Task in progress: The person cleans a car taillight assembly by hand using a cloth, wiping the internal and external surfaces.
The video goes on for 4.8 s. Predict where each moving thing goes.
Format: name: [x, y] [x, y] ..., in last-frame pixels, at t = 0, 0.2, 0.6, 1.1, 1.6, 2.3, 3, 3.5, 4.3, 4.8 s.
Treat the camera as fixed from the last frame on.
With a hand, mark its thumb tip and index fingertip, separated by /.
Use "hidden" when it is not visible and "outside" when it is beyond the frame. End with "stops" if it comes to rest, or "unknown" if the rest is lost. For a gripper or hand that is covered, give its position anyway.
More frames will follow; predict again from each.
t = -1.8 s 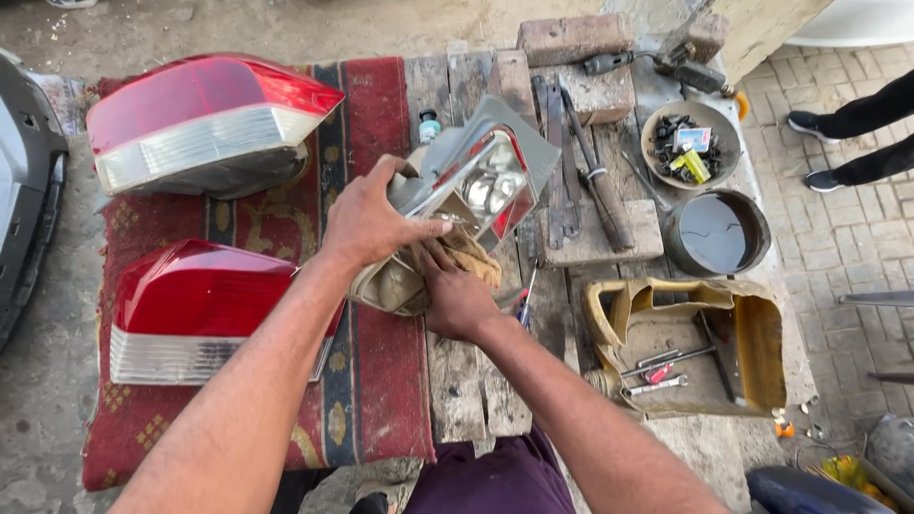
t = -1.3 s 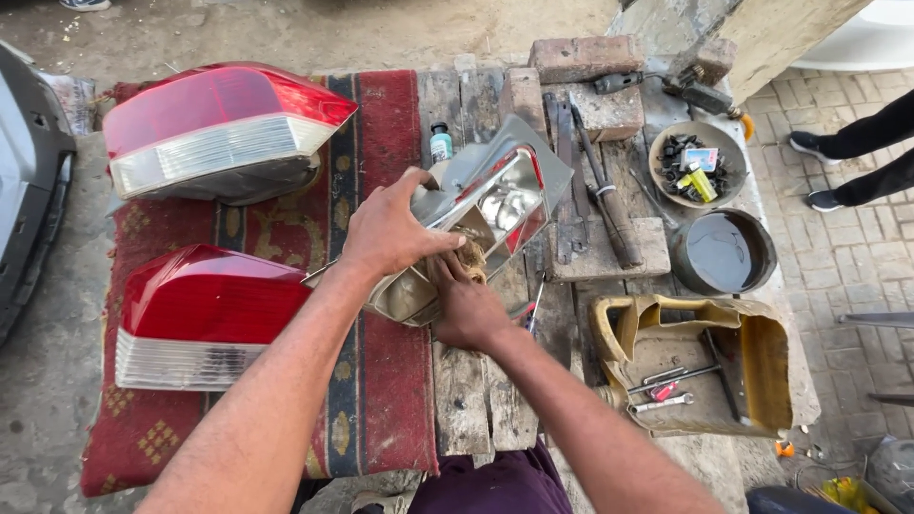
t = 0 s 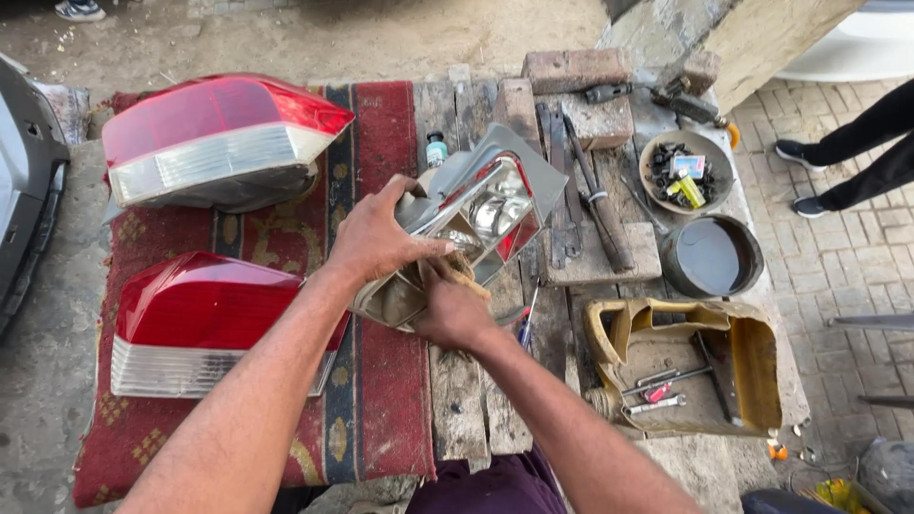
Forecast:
brown cleaning cloth: [457, 274] [460, 275] [457, 273] [456, 275] [445, 274] [452, 281] [452, 275] [453, 308] [483, 282] [457, 268]
right hand: [423, 337]/[419, 280] [422, 331]/[411, 286] [429, 333]/[415, 290] [413, 329]/[407, 283] [397, 345]/[401, 295] [421, 304]/[426, 260] [441, 318]/[415, 283] [466, 328]/[457, 330] [444, 306]/[434, 255] [446, 318]/[423, 265]

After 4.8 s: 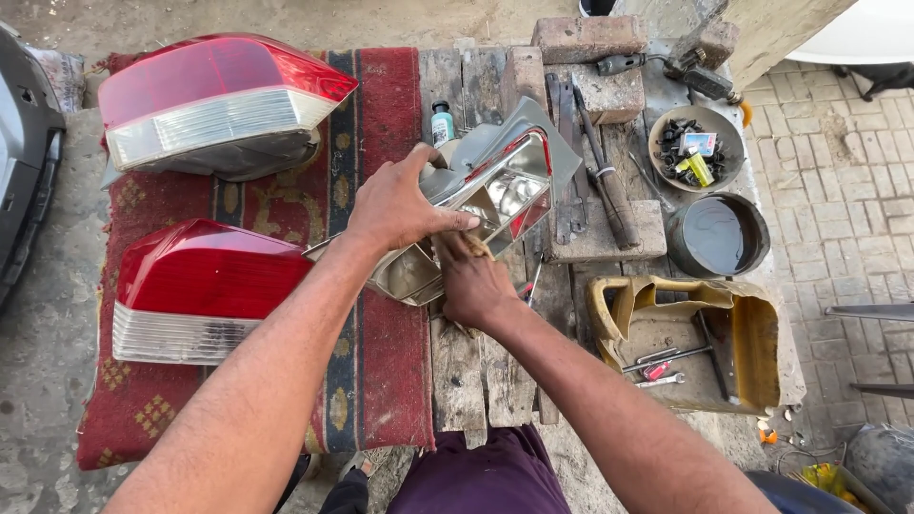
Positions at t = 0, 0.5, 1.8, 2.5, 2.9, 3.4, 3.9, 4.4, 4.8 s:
grey taillight housing with chrome reflectors: [477, 203] [471, 204] [459, 184] [462, 179] [463, 173] [450, 180] stops
brown cleaning cloth: [468, 246] [492, 249] [497, 241] [505, 219] [450, 304] [465, 287] [443, 250] [435, 274] [450, 246]
left hand: [484, 223]/[446, 168] [480, 227]/[442, 170] [472, 201]/[419, 153] [475, 203]/[422, 152] [469, 191]/[417, 147] [456, 200]/[407, 153] [467, 202]/[413, 156] stops
right hand: [456, 296]/[433, 241] [457, 288]/[435, 229] [538, 192]/[552, 184] [550, 132]/[552, 131] [403, 365]/[402, 363] [507, 286]/[502, 277] [432, 283]/[426, 232] [411, 282]/[416, 234] [442, 293]/[433, 228]

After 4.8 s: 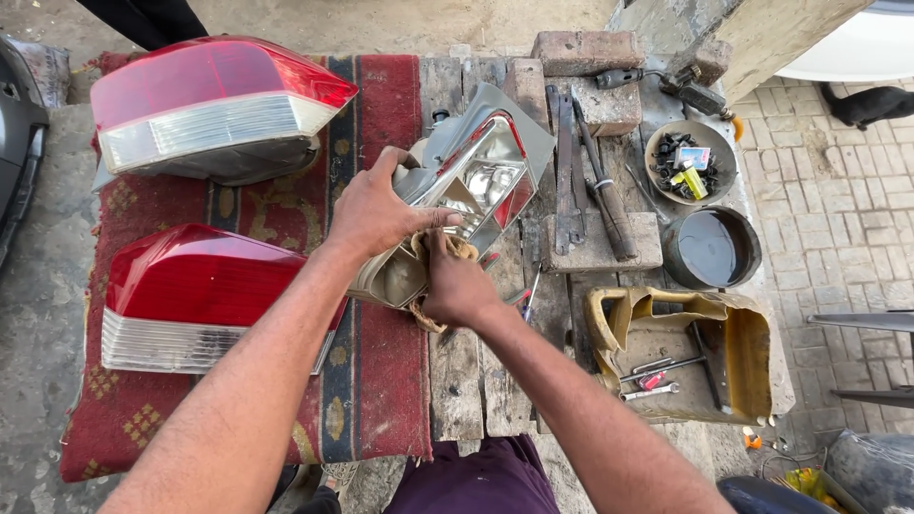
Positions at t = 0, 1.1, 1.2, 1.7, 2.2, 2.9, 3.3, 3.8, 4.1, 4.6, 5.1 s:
grey taillight housing with chrome reflectors: [453, 197] [465, 200] [464, 199] [470, 208] [470, 201] [460, 199] [412, 145] [429, 176] [439, 178] [434, 219] [403, 202]
brown cleaning cloth: [448, 257] [453, 259] [454, 257] [455, 260] [466, 261] [498, 329] [511, 303] [511, 314] [510, 304] [509, 290] [508, 278]
left hand: [463, 220]/[413, 168] [469, 225]/[419, 171] [466, 223]/[416, 170] [475, 233]/[431, 177] [481, 229]/[438, 174] [459, 222]/[417, 173] [390, 181]/[348, 156] [441, 253]/[435, 227] [512, 304]/[518, 298] [435, 237]/[382, 152] [403, 207]/[321, 146]
right hand: [441, 305]/[431, 239] [403, 297]/[409, 243] [405, 297]/[417, 247] [438, 300]/[435, 256] [406, 322]/[423, 242] [511, 324]/[504, 318] [543, 267]/[539, 267] [520, 221]/[510, 222] [539, 204]/[554, 196] [503, 216]/[521, 198] [539, 276]/[537, 262]

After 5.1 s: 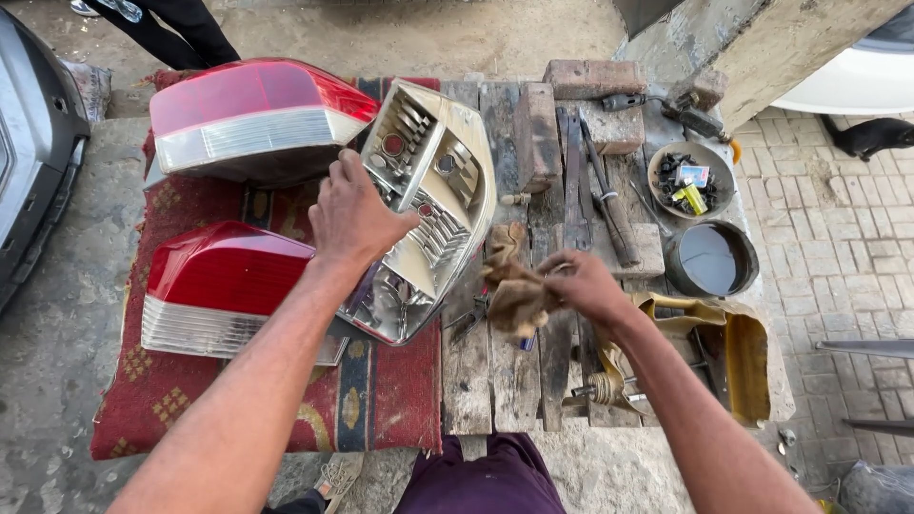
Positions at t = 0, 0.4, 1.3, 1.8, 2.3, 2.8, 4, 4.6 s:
grey taillight housing with chrome reflectors: [421, 211] [432, 231] [428, 222] [427, 227] [426, 227] [431, 227] [425, 226] [431, 234]
brown cleaning cloth: [514, 286] [523, 296] [473, 256] [476, 269] [483, 261] stops
left hand: [421, 216]/[350, 160] [439, 239]/[386, 193] [436, 239]/[385, 165] [435, 242]/[385, 171] [434, 240]/[382, 169] [438, 243]/[387, 171] [435, 241]/[385, 169] [446, 250]/[417, 169]
right hand: [543, 284]/[542, 271] [535, 310]/[532, 307] [411, 321]/[421, 260] [467, 283]/[459, 274] [413, 314]/[425, 276] [406, 323]/[420, 286] [477, 315]/[438, 274] [463, 311]/[450, 263]

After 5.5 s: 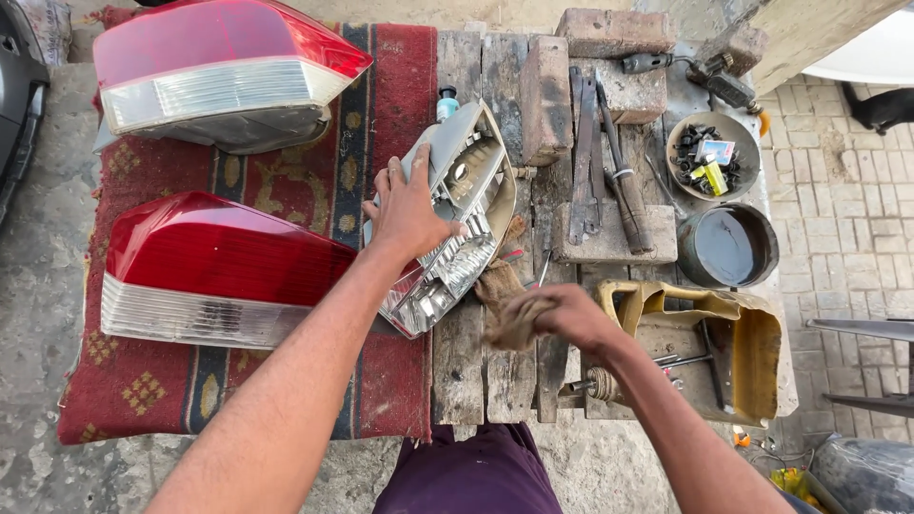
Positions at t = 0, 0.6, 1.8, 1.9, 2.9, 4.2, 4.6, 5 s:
grey taillight housing with chrome reflectors: [446, 217] [444, 174] [551, 112] [481, 118] [511, 251] [446, 222] [436, 222] [450, 224]
brown cleaning cloth: [507, 300] [511, 351] [511, 351] [511, 351] [511, 351] [510, 325] [552, 326] [558, 304]
left hand: [467, 229]/[424, 144] [395, 206]/[376, 173] [376, 167]/[403, 164] [371, 187]/[390, 184] [482, 284]/[476, 189] [402, 232]/[381, 211] [399, 230]/[381, 208] [431, 248]/[407, 215]
right hand: [534, 330]/[500, 306] [524, 284]/[538, 219] [498, 242]/[598, 152] [494, 265]/[571, 150] [553, 284]/[494, 188] [525, 339]/[518, 327] [551, 313]/[556, 304] [535, 278]/[519, 263]

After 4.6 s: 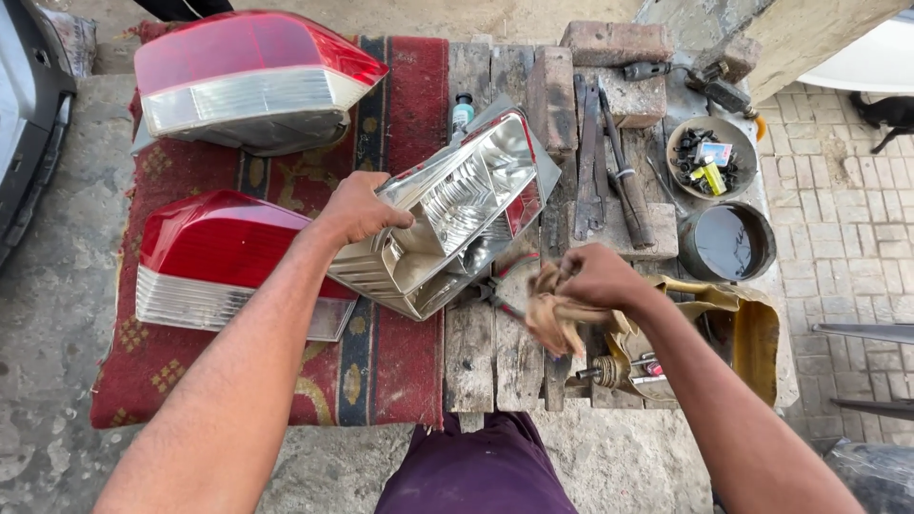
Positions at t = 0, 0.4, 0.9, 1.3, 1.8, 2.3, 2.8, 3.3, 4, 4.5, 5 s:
grey taillight housing with chrome reflectors: [446, 214] [459, 215] [468, 204] [467, 206] [477, 205] [479, 210] [475, 213] [478, 218] [473, 205] stops
brown cleaning cloth: [557, 311] [562, 288] [524, 272] [507, 287] [559, 267] [575, 285] [606, 285] [578, 287] [520, 200] [511, 190] [510, 193]
left hand: [410, 221]/[393, 201] [441, 237]/[418, 207] [439, 229]/[418, 206] [438, 230]/[419, 203] [453, 227]/[434, 196] [458, 234]/[437, 197] [460, 232]/[436, 211] [464, 238]/[439, 202] [464, 240]/[444, 206] [460, 235]/[441, 200] [453, 235]/[440, 203]
right hand: [555, 300]/[560, 292] [540, 266]/[525, 251] [541, 274]/[547, 273] [508, 329]/[503, 280] [608, 245]/[592, 247] [603, 276]/[612, 247] [619, 249]/[636, 236] [570, 274]/[570, 248] [494, 265]/[481, 218] [491, 223]/[499, 209] [490, 248]/[486, 209]

